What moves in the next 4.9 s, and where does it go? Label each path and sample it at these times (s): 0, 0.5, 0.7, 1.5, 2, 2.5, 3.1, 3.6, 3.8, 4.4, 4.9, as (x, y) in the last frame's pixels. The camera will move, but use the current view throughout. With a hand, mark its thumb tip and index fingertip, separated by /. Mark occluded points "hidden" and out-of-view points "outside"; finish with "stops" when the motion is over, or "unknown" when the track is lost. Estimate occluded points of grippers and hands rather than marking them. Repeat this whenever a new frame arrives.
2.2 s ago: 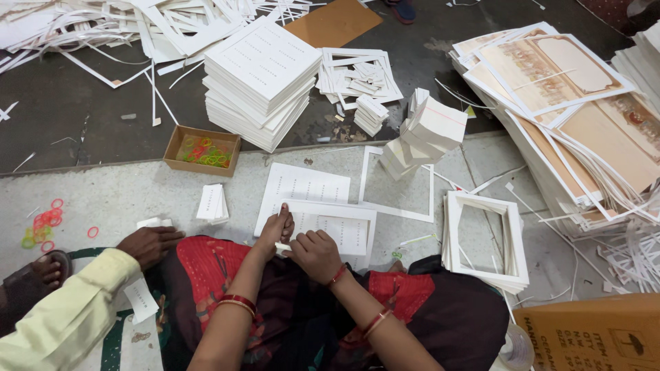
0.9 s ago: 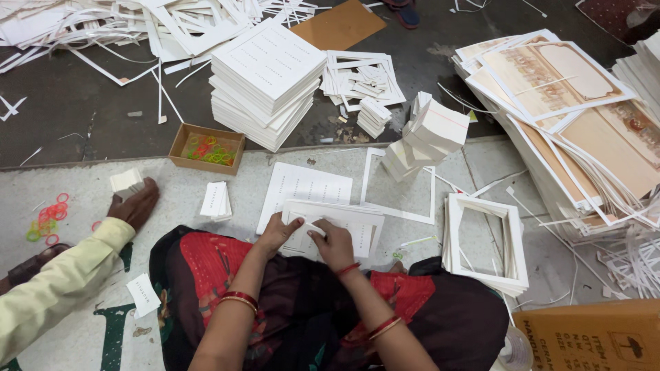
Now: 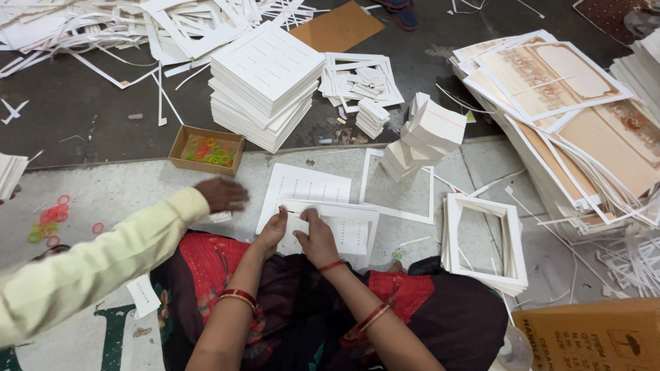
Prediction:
white die-cut sheet stack with cards punched out (frame): (332, 227) (332, 228) (330, 226) (324, 230) (324, 231) (324, 232) (323, 234) (321, 240) (323, 237) stops
small bundle of white cards: hidden hidden hidden hidden hidden (361, 230) (364, 230) (373, 232) (370, 230) (353, 229) (370, 204)
left hand: (283, 204)/(300, 215) (282, 203)/(285, 227) (283, 203)/(284, 227) (316, 231)/(303, 219) (339, 236)/(339, 230) (340, 237)/(332, 226) (339, 241)/(335, 233) (340, 241)/(343, 242) (339, 240)/(340, 235) (339, 252)/(344, 239) (338, 247)/(341, 244)
right hand: (294, 230)/(304, 214) (302, 271)/(294, 259) (312, 256)/(312, 245) (362, 224)/(358, 207) (365, 232)/(361, 215) (368, 234)/(363, 221) (369, 232)/(362, 219) (376, 228)/(374, 221) (371, 229)/(370, 217) (355, 221)/(351, 218) (379, 199)/(373, 185)

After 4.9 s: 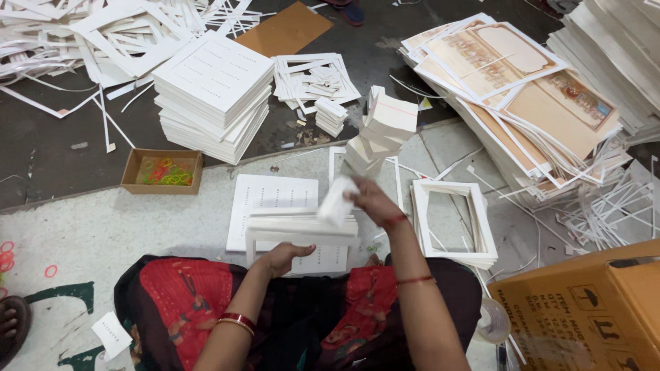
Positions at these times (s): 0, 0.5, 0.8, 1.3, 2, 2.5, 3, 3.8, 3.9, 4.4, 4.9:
small bundle of white cards: (336, 201) (333, 257) (327, 249) (331, 247) (330, 257) (326, 243) (320, 248) (296, 251) (296, 262) (334, 227) (204, 195)
left hand: (312, 249)/(316, 244) (311, 253)/(315, 241) (310, 248)/(314, 236) (315, 245)/(319, 233) (316, 235)/(319, 232) (307, 229)/(315, 234) (310, 228)/(318, 234) (284, 214)/(318, 220) (295, 214)/(316, 219) (331, 233)/(329, 211) (215, 197)/(199, 183)
right hand: (344, 195)/(337, 181) (337, 259)/(333, 242) (338, 252)/(332, 229) (338, 249)/(347, 228) (325, 265)/(336, 255) (324, 245)/(334, 227) (314, 258)/(328, 246) (299, 268)/(303, 245) (296, 274)/(301, 251) (332, 236)/(336, 217) (315, 201)/(318, 189)

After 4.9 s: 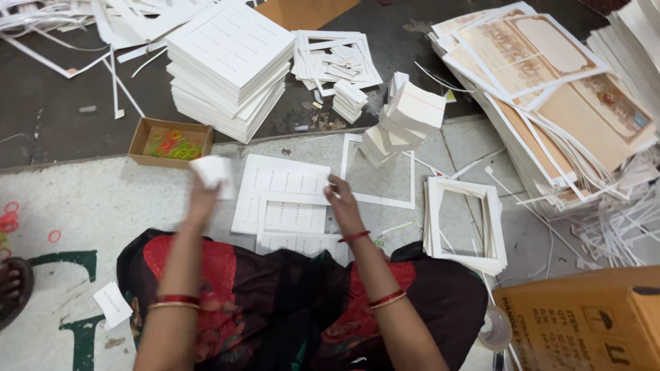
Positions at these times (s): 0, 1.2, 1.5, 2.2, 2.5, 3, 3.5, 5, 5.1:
white die-cut sheet stack with cards punched out (frame): (300, 217) (303, 223) (305, 222) (304, 222) (302, 223) (302, 223) (302, 223) (332, 218) (332, 218)
small bundle of white cards: (213, 174) (158, 215) stops
left hand: (225, 176)/(209, 160) (337, 266)/(336, 255) (330, 260)/(333, 245) (291, 262)/(290, 236) (291, 266)/(285, 251) (287, 266)/(281, 233) (288, 269)/(287, 247) (293, 282)/(306, 270) (286, 272)/(293, 257)
right hand: (326, 190)/(330, 178) (343, 225)/(335, 230) (345, 226)/(337, 230) (318, 260)/(319, 245) (312, 261)/(314, 249) (311, 264)/(312, 254) (311, 261)/(313, 253) (352, 223)/(357, 216) (356, 226)/(359, 220)

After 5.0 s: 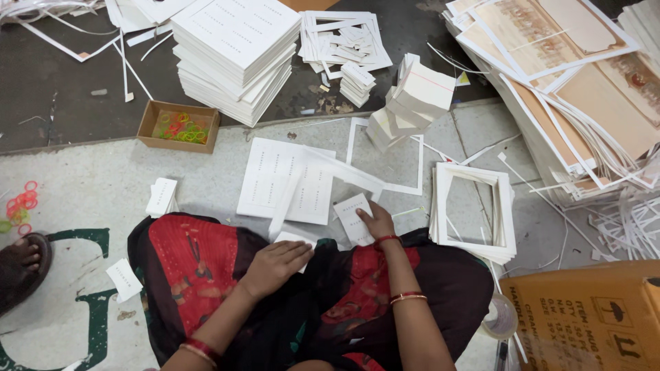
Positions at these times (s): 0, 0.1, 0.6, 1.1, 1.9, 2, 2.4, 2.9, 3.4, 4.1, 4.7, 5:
bundle of white printed cards: (355, 218) (359, 221) (343, 202) (317, 232) (309, 225) (310, 223) (319, 230) (328, 242) (320, 239) (317, 276) (322, 253) (327, 251)
left hand: (295, 264)/(307, 253) (288, 255)/(295, 240) (266, 193)/(275, 185) (299, 216)/(306, 211) (294, 216)/(291, 205) (290, 215)/(292, 204) (310, 229)/(307, 215) (302, 237)/(311, 231) (312, 238)/(312, 226) (293, 239)/(307, 261) (287, 219)/(313, 234) (272, 219)/(297, 226)
right hand: (357, 209)/(363, 202) (361, 212)/(365, 206) (354, 194)/(357, 187) (325, 219)/(333, 215) (332, 224)/(329, 225) (334, 220)/(332, 220) (331, 225)/(340, 220) (334, 235)/(343, 219) (320, 245)/(346, 208) (330, 241)/(321, 253) (352, 222)/(337, 232) (389, 224)/(368, 229)

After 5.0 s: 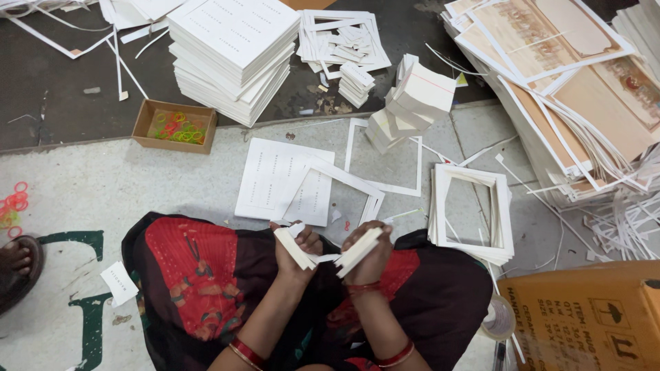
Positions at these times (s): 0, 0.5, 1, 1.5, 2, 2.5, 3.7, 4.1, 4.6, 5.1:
white die-cut sheet stack with cards punched out (frame): (333, 203) (333, 203) (333, 203) (333, 203) (333, 203) (333, 203) (333, 203) (331, 205) (321, 202) (404, 177)
bundle of white printed cards: (327, 254) (329, 269) (340, 283) (333, 258) (329, 249) (326, 263) (36, 222) (93, 198) stops
left hand: (271, 221)/(297, 228) (280, 214)/(296, 239) (291, 224)/(302, 257) (306, 228)/(326, 233) (337, 262)/(329, 237) (334, 278)/(328, 248) (116, 197)/(85, 209) (114, 215)/(71, 215) (232, 198)/(220, 176) (241, 214)/(230, 193)
right hand: (389, 226)/(368, 231) (361, 244)/(346, 240) (390, 263)/(371, 279) (348, 227)/(343, 232) (363, 233)/(343, 222) (344, 269)/(341, 234) (387, 226)/(392, 218) (356, 220)/(378, 220) (350, 220)/(357, 215) (479, 196)/(474, 186)

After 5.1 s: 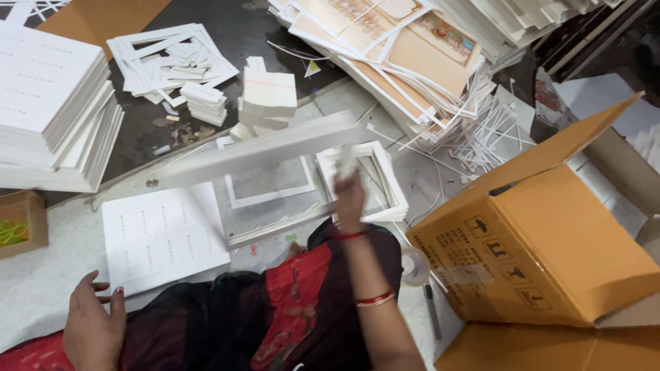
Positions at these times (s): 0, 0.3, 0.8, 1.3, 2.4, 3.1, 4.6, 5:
white die-cut sheet stack with cards punched out (frame): (270, 185) (365, 160) (361, 180) stops
white printed die-cut sheet stack: (165, 237) (165, 237) (165, 237) (171, 228) (206, 240) (205, 251) (204, 246) (208, 245)
left hand: (119, 291)/(94, 275) (127, 290)/(102, 269) (126, 285)/(100, 268) (133, 249)/(111, 255) (173, 263)/(167, 245) (141, 242)/(162, 242) (153, 244)/(172, 247) (153, 242)/(178, 250)
right hand: (357, 170)/(349, 162) (396, 163)/(393, 161) (392, 171)/(400, 168) (234, 226)/(238, 211) (244, 200)/(261, 190) (242, 200)/(248, 207) (166, 225)/(183, 232) (165, 226)/(183, 232)

